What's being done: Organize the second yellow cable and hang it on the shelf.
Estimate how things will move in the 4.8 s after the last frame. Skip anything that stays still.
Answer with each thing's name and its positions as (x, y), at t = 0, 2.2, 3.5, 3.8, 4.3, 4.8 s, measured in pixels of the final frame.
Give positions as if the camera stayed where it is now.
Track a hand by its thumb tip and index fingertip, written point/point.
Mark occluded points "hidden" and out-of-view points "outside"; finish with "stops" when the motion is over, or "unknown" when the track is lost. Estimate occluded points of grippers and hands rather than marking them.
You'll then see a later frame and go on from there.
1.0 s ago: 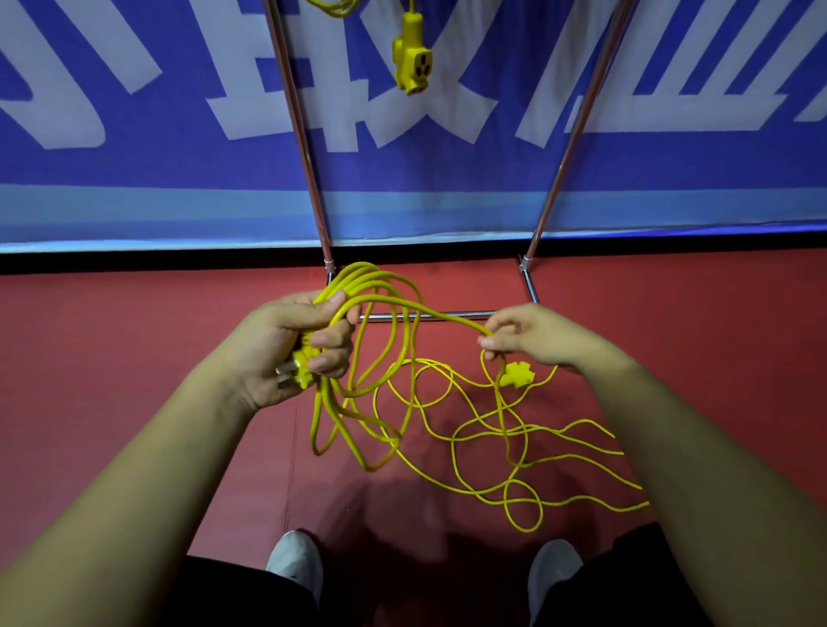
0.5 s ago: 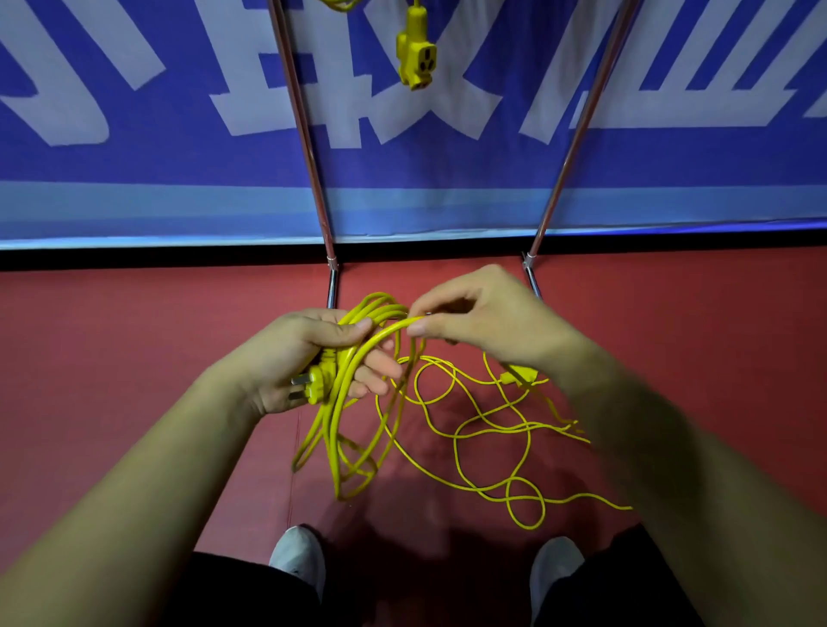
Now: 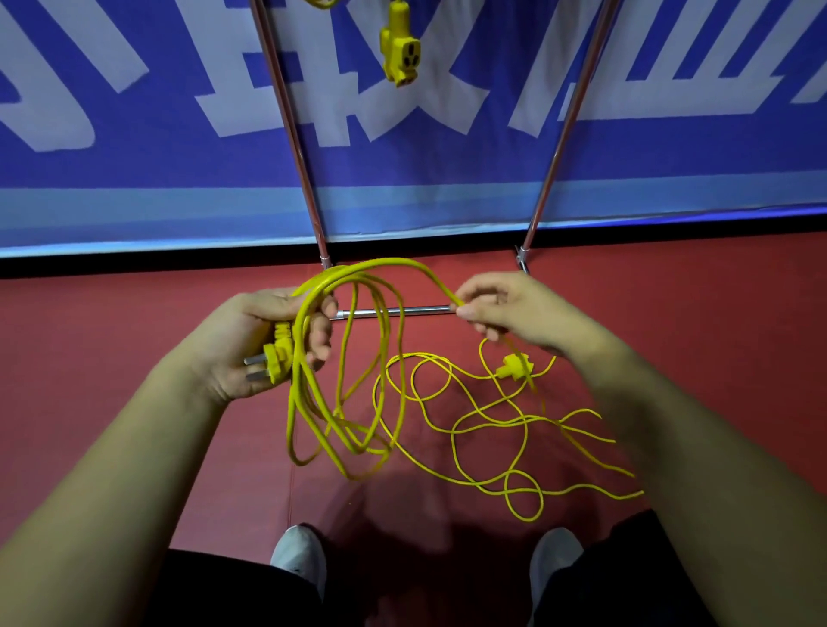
yellow extension cable: (346, 394) (349, 353) (345, 405) (341, 399) (346, 431) (331, 373)
left hand: (322, 305)/(339, 316) (307, 274)/(320, 295) (356, 301)/(371, 325) (342, 312)/(350, 332) (348, 314)/(356, 332) (359, 327)/(356, 340)
right hand: (459, 315)/(458, 309) (469, 336)/(482, 340) (425, 324)/(432, 331) (463, 318)/(465, 313) (402, 334)/(416, 335) (444, 298)/(433, 302)

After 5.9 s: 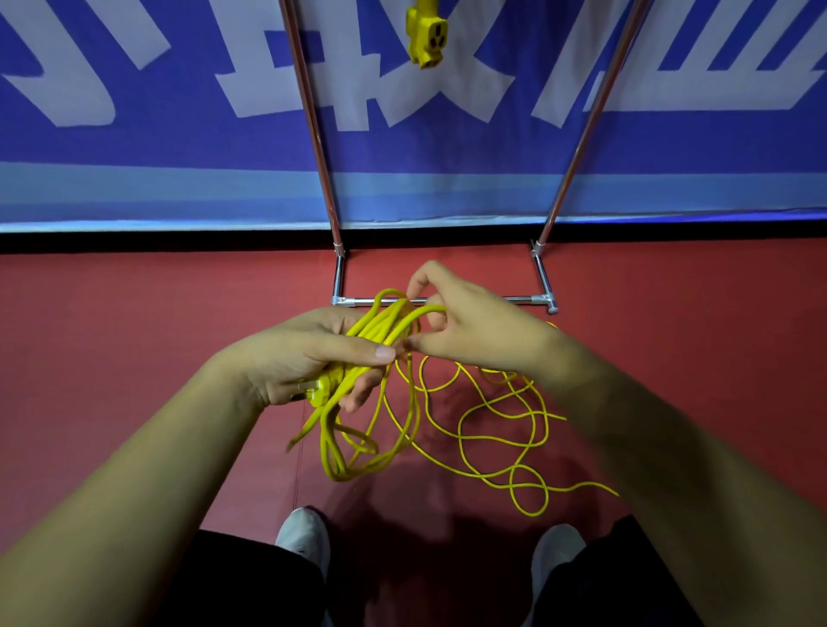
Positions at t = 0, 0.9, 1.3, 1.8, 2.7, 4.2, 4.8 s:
yellow extension cable: (368, 368) (427, 425) (428, 431) (425, 422) (311, 349) (338, 351) (355, 368)
left hand: (381, 356)/(382, 352) (350, 307)/(345, 323) (382, 321)/(405, 346) (403, 327)/(408, 366) (343, 286)/(349, 300) (365, 322)/(386, 345) (395, 335)/(419, 358)
right hand: (408, 342)/(412, 301) (480, 297)/(491, 305) (478, 288)/(477, 295) (476, 290)/(486, 296) (422, 371)/(429, 376) (473, 312)/(465, 308) (408, 335)/(402, 332)

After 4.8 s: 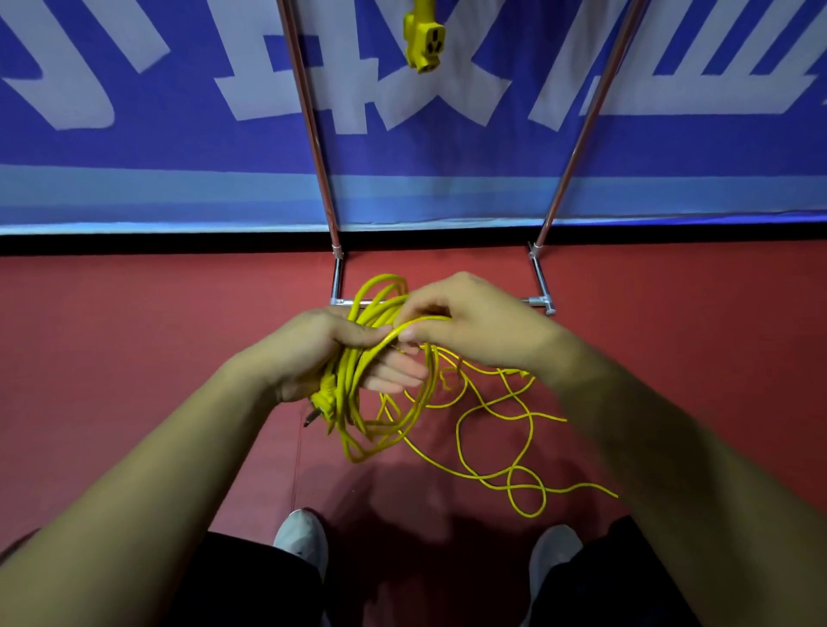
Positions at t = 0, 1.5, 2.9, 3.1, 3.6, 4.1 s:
yellow extension cable: (351, 368) (419, 396) (342, 368) (349, 396) (328, 349) (345, 364)
left hand: (391, 336)/(416, 359) (364, 363)/(360, 366) (393, 324)/(399, 337) (375, 299)/(383, 319) (362, 297)/(373, 304) (367, 301)/(394, 317)
right hand: (405, 336)/(398, 334) (490, 305)/(493, 309) (410, 321)/(401, 321) (451, 327)/(456, 332) (469, 303)/(455, 311) (449, 321)/(432, 323)

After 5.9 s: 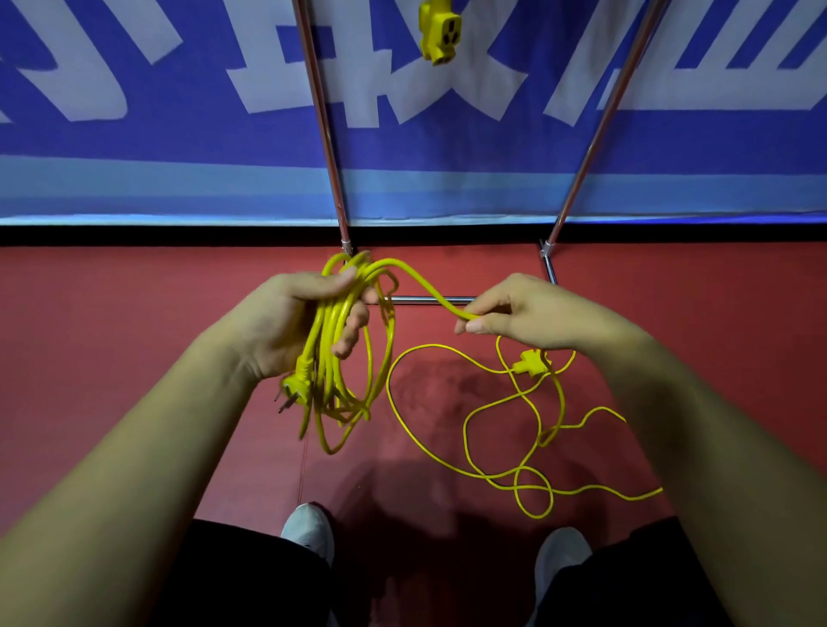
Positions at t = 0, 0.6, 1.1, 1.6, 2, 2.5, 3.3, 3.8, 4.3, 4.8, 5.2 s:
yellow extension cable: (333, 362) (374, 362) (346, 375) (371, 373) (366, 372) (377, 372) (440, 356) (454, 341) (439, 337) (440, 348) (446, 329)
left hand: (346, 289)/(367, 292) (315, 225)/(314, 248) (395, 309)/(391, 334) (407, 300)/(419, 317) (407, 292)/(404, 313) (375, 294)/(350, 309) (425, 378)/(416, 377) (397, 310)/(399, 306) (416, 343)/(418, 334) (427, 360)/(426, 302) (407, 324)/(393, 291)
right hand: (465, 325)/(456, 328) (516, 346)/(526, 346) (412, 374)/(412, 375) (453, 336)/(453, 336) (444, 300)/(443, 295) (530, 341)/(530, 350) (456, 317)/(449, 318) (506, 329)/(506, 331) (453, 288)/(432, 291) (445, 301)/(423, 301) (486, 306)/(485, 310)

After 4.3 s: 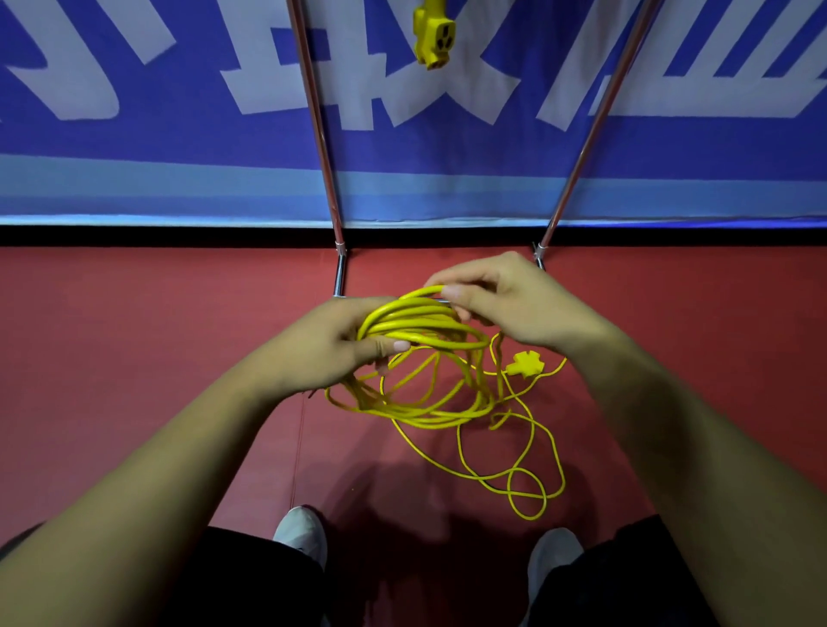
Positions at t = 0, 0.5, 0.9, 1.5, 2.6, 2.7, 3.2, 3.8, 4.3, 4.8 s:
yellow extension cable: (433, 339) (433, 350) (439, 331) (437, 338) (330, 347) (329, 354) (336, 343) (361, 380) (352, 369) (332, 358)
left hand: (410, 344)/(411, 336) (421, 361)/(420, 303) (400, 325)/(387, 292) (395, 337)/(393, 338) (318, 233)/(307, 255) (322, 240)/(309, 262) (339, 243)/(352, 249) (372, 274)/(366, 282) (395, 317)/(407, 322) (372, 300)/(378, 321)
right hand: (447, 290)/(426, 292) (438, 303)/(417, 303) (479, 308)/(479, 311) (448, 294)/(433, 286) (477, 320)/(467, 328) (488, 335)/(484, 346) (458, 345)/(456, 354) (482, 336)/(486, 339) (411, 332)/(405, 335) (475, 290)/(472, 286)

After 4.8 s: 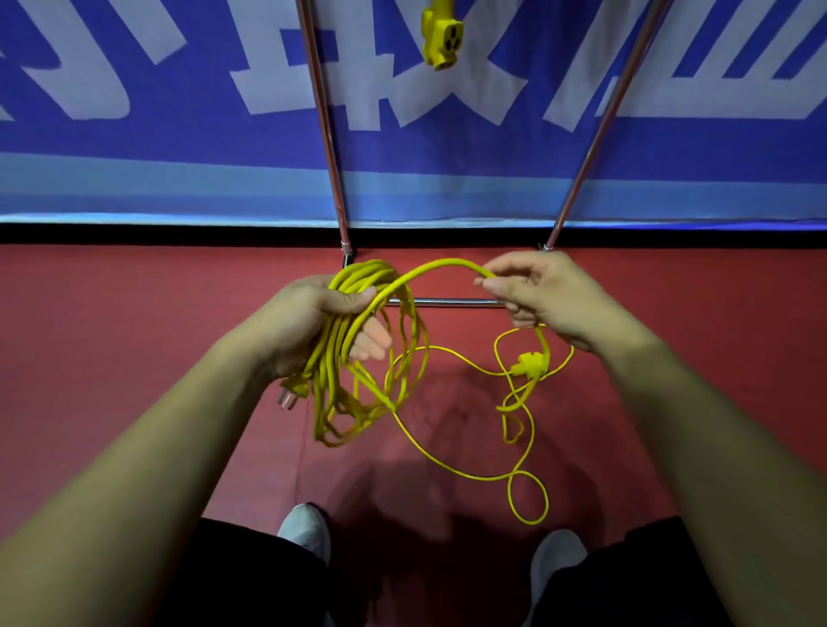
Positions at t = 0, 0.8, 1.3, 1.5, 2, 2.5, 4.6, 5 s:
yellow extension cable: (339, 356) (343, 355) (351, 408) (347, 394) (326, 347) (358, 368) (360, 386) (348, 392)
left hand: (379, 298)/(385, 320) (379, 294)/(389, 308) (416, 337)/(384, 336) (396, 308)/(364, 307) (322, 230)/(315, 246) (411, 324)/(418, 338) (418, 340)/(401, 339) (397, 313)/(375, 317)
right hand: (481, 289)/(479, 285) (472, 309)/(463, 312) (434, 319)/(432, 323) (478, 317)/(492, 325) (494, 339)/(500, 340) (422, 321)/(429, 335) (428, 330)/(427, 325) (476, 334)/(493, 335)

